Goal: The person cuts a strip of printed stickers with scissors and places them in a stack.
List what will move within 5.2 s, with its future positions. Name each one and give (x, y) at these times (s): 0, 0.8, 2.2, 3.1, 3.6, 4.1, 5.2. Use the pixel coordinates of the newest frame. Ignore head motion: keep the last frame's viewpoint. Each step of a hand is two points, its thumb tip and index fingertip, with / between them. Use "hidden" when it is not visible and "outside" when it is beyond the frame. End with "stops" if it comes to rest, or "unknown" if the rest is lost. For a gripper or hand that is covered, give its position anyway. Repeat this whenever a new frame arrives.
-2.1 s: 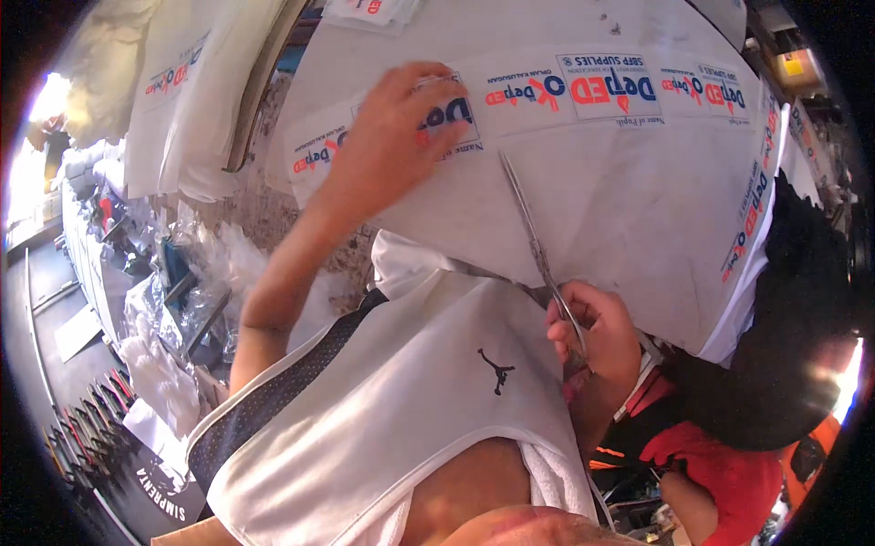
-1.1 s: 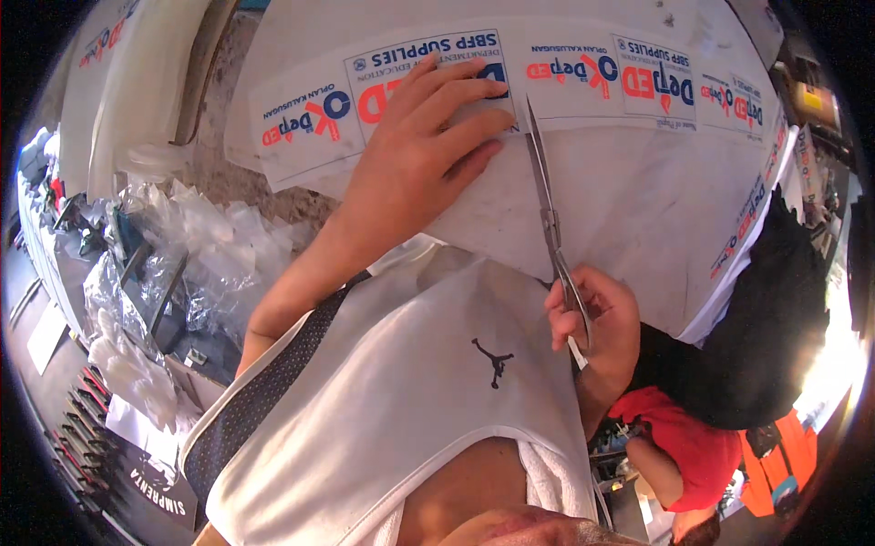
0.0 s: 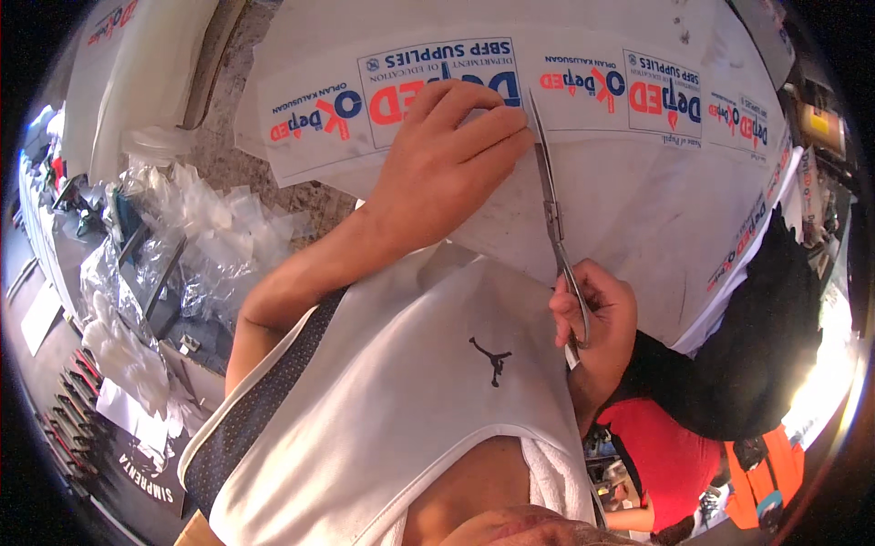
large silver scissors: (555, 228) (545, 193) (583, 283) (585, 239) (580, 237) (585, 226) (596, 194)
DepEd printed sticker: (394, 104) (394, 138) (365, 162) stops
DepEd printed sticker: (629, 93) (629, 93) (520, 70) (481, 90) (472, 88) stops
DepEd printed sticker: (740, 121) (740, 121) (714, 156) (678, 147) (670, 126) stops
left hand: (501, 164)/(524, 138) (494, 206)/(516, 183) (372, 51)/(368, 39) (357, 82)/(348, 65) (354, 83)/(343, 69) (351, 82)/(348, 71) (347, 88)/(345, 74)
right hand: (543, 295)/(563, 301) (530, 251)/(550, 269) (583, 382)/(564, 339) (566, 316)/(569, 310) (567, 298)/(571, 307) (561, 296)/(574, 300) (581, 253)/(585, 271)

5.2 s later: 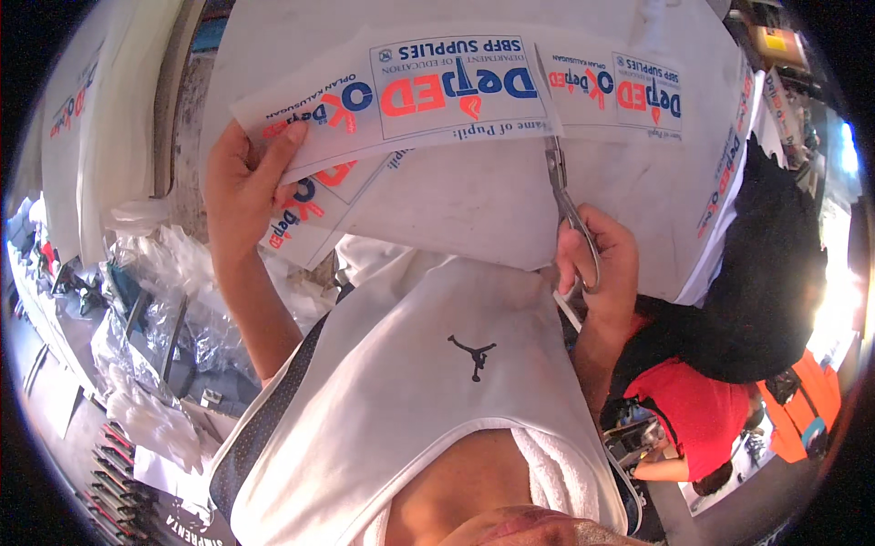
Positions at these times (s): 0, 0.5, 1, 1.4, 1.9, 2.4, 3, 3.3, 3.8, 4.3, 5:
large silver scissors: (558, 171) (555, 158) (547, 142) (554, 152) (636, 154) (631, 155) (690, 203) (686, 207) (680, 202) stops
DepEd printed sticker: (323, 198) (323, 198) (323, 198) (323, 198) (323, 198) (323, 198) (363, 118) (427, 94) (636, 70) (630, 65) (641, 67)
DepEd printed sticker: (407, 98) (407, 97) (404, 92) (410, 97) outside (380, 107) (374, 114) (438, 92) (634, 64) (631, 62) (641, 63)
DepEd printed sticker: (618, 91) (618, 91) (618, 91) (618, 91) (618, 91) (618, 91) (618, 91) (618, 91) (618, 91) (618, 91) (645, 77)
left hand: (297, 125)/(293, 112) (297, 128)/(293, 116) (296, 127)/(292, 115) (297, 127)/(294, 113) (312, 58)/(315, 51) (319, 162)/(233, 134) (346, 143)/(311, 72) (391, 89)/(373, 47) (641, 12)/outside (620, 44)/(646, 30) (636, 34)/(651, 20)
right hand: (554, 231)/(563, 248) (544, 222)/(561, 230) (541, 193)/(555, 214) (541, 167)/(548, 196) (632, 187)/(609, 206) (622, 202)/(605, 214) (667, 232)/(655, 235) (664, 238)/(652, 237) (656, 224)/(645, 233) stops

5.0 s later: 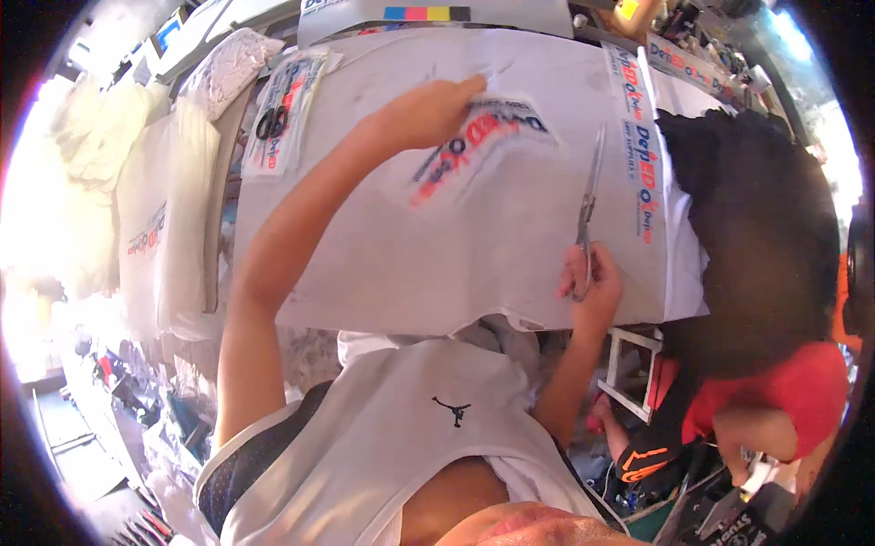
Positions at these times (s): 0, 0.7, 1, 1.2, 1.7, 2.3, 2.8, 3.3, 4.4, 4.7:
large silver scissors: (587, 214) (593, 213) (586, 207) (588, 208) (585, 207) (586, 211) (582, 212) (582, 208) (619, 236) (629, 315)
small black-handled scissors: (273, 119) (273, 119) (273, 119) (273, 119) (273, 119) (273, 119) (273, 119) (387, 137) (280, 125) (280, 125)
DepEd printed sticker: (476, 139) (347, 120) (299, 117) (302, 113) (293, 84) (293, 110) (292, 109) stops
DepEd printed sticker: (476, 136) (347, 120) (299, 117) (301, 113) (292, 84) (293, 110) stops
DepEd printed sticker: (476, 145) (348, 124) (300, 120) (303, 115) (294, 86) (293, 110) (292, 109) stops
DepEd printed sticker: (643, 177) (643, 177) (643, 177) (643, 177) (643, 177) (643, 177) (643, 177) (643, 177) (643, 177) (607, 198)
DepEd printed sticker: (628, 82) (628, 82) (628, 82) (628, 82) (628, 82) (628, 82) (628, 82) (628, 82) (628, 82) (631, 108)
left hand: (469, 117)/(476, 98) (339, 101)/(334, 70) (289, 110)/(285, 89) (289, 119)/(286, 101) (291, 83)/(292, 75) (317, 112)/(266, 84) (324, 81)/(264, 61) (410, 140)/(359, 126) (611, 207)/(625, 172) (572, 256)/(609, 230)
right hand: (572, 247)/(571, 262) (581, 243)/(580, 260) (576, 239)/(577, 257) (579, 240)/(577, 256) (577, 241)/(578, 259) (575, 245)/(575, 259) (571, 245)/(570, 260) (569, 247)/(570, 262) (593, 274)/(591, 280) (606, 359)/(595, 359)

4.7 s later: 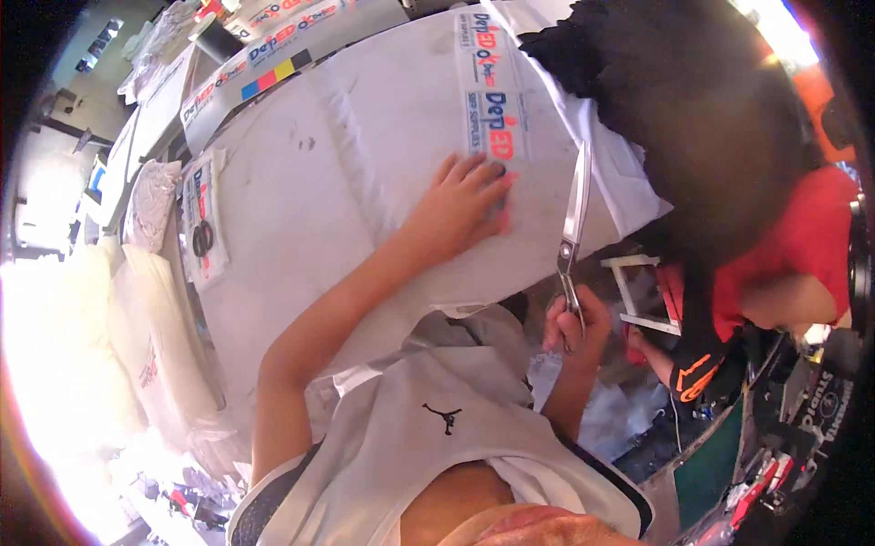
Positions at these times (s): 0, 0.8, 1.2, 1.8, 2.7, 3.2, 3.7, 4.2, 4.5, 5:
large silver scissors: (567, 253) (445, 323) (427, 319) (418, 298) (402, 285) (380, 267) (501, 168) (534, 163) (539, 161) (540, 152)
DepEd printed sticker: (495, 150) (297, 265) (302, 269) (302, 269) (302, 276) (297, 282) (308, 266) (298, 268) (334, 194) (417, 202)
DepEd printed sticker: (483, 52) (424, 181) (436, 182) stops
left hand: (491, 223)/(511, 179) (280, 251)/(280, 226) (352, 265)/(343, 236) (359, 272)/(350, 253) (362, 280)/(361, 257) (362, 290)/(357, 269) (325, 273)/(298, 233) (312, 262)/(290, 243) (342, 200)/(328, 183) (415, 182)/(385, 162)
right hand: (560, 309)/(555, 312) (468, 398)/(477, 367) (438, 388)/(453, 366) (423, 345)/(442, 346) (409, 329)/(433, 339) (381, 299)/(414, 312) (510, 213)/(511, 226) (555, 212)/(537, 221) (557, 208)/(540, 221) (564, 192)/(546, 201)

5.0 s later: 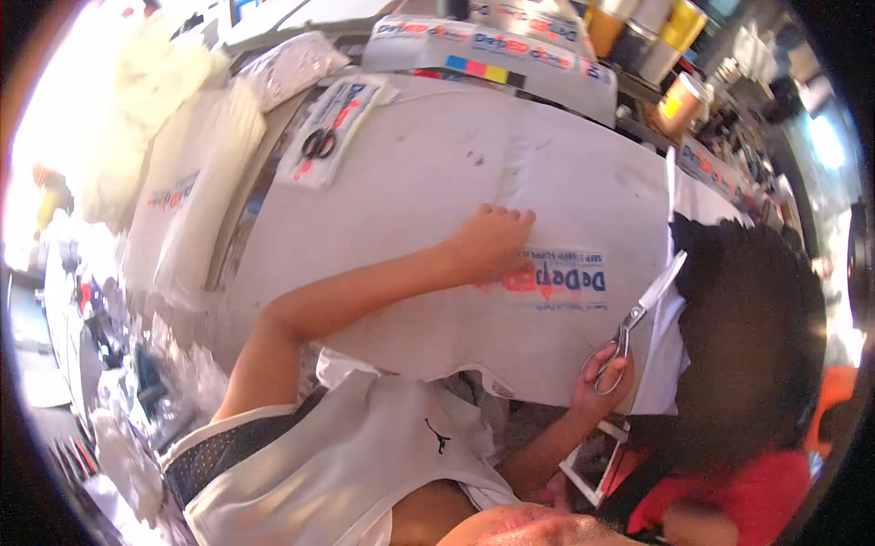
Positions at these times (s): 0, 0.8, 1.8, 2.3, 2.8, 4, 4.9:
large silver scissors: (633, 318) (626, 306) (623, 308) (617, 311) (613, 307) (611, 307) (606, 307)
DepEd printed sticker: (517, 277) (346, 152) (339, 122) (318, 128) (324, 127) (333, 127) (333, 127)
DepEd printed sticker: (547, 278) (363, 140) (338, 125) (319, 128) (325, 128) (333, 127) (333, 127)
left hand: (532, 263)/(521, 229) (340, 139)/(332, 127) (362, 122)/(318, 98) (350, 119)/(315, 98) (337, 109)/(307, 100) (353, 128)/(335, 125) (377, 93)/(360, 89)
right hand: (629, 360)/(607, 352) (622, 344)/(602, 347) (610, 344)/(596, 349) (601, 344)/(589, 352) (596, 342)/(585, 349) (597, 335)/(590, 350) (585, 336)/(581, 349)

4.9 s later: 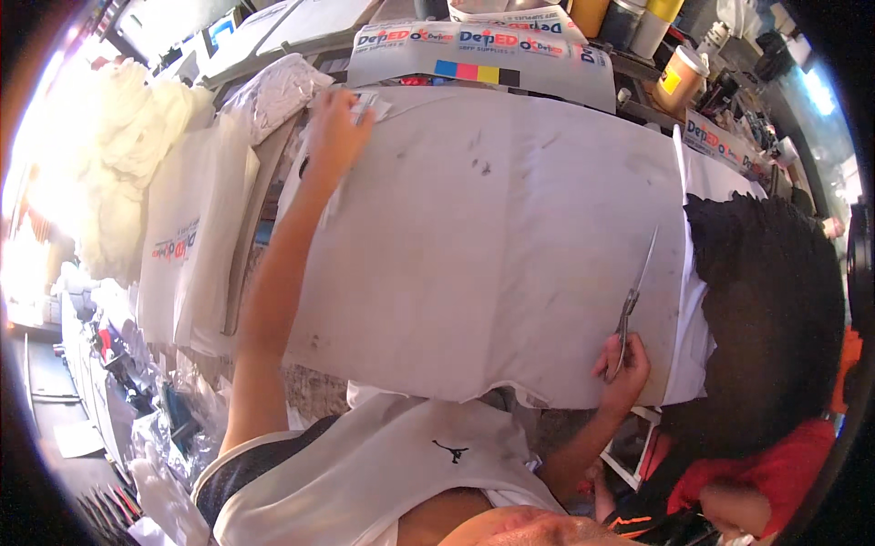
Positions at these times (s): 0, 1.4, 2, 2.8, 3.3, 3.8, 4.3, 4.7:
large silver scissors: (630, 303) (619, 302) (614, 357) (643, 313) (586, 301) (630, 271) (674, 242) (516, 426)
long strip of DepEd stickers: (517, 23) (517, 23) (525, 28) (456, 307) (459, 300) (480, 318) (476, 303) (466, 306)
left hand: (370, 108)/(351, 105) (505, 66)/(501, 77) (512, 11)/(505, 7) (446, 239)/(437, 237) (487, 238)/(472, 230) (308, 283)/(334, 235) (288, 266)/(290, 245) (392, 343)/(396, 319)
right hand: (612, 335)/(609, 347) (601, 338)/(600, 349) (577, 389)/(582, 392) (621, 348)/(607, 345) (547, 372)/(536, 331) (604, 289)/(597, 306) (646, 276)/(628, 285) (537, 437)/(503, 444)

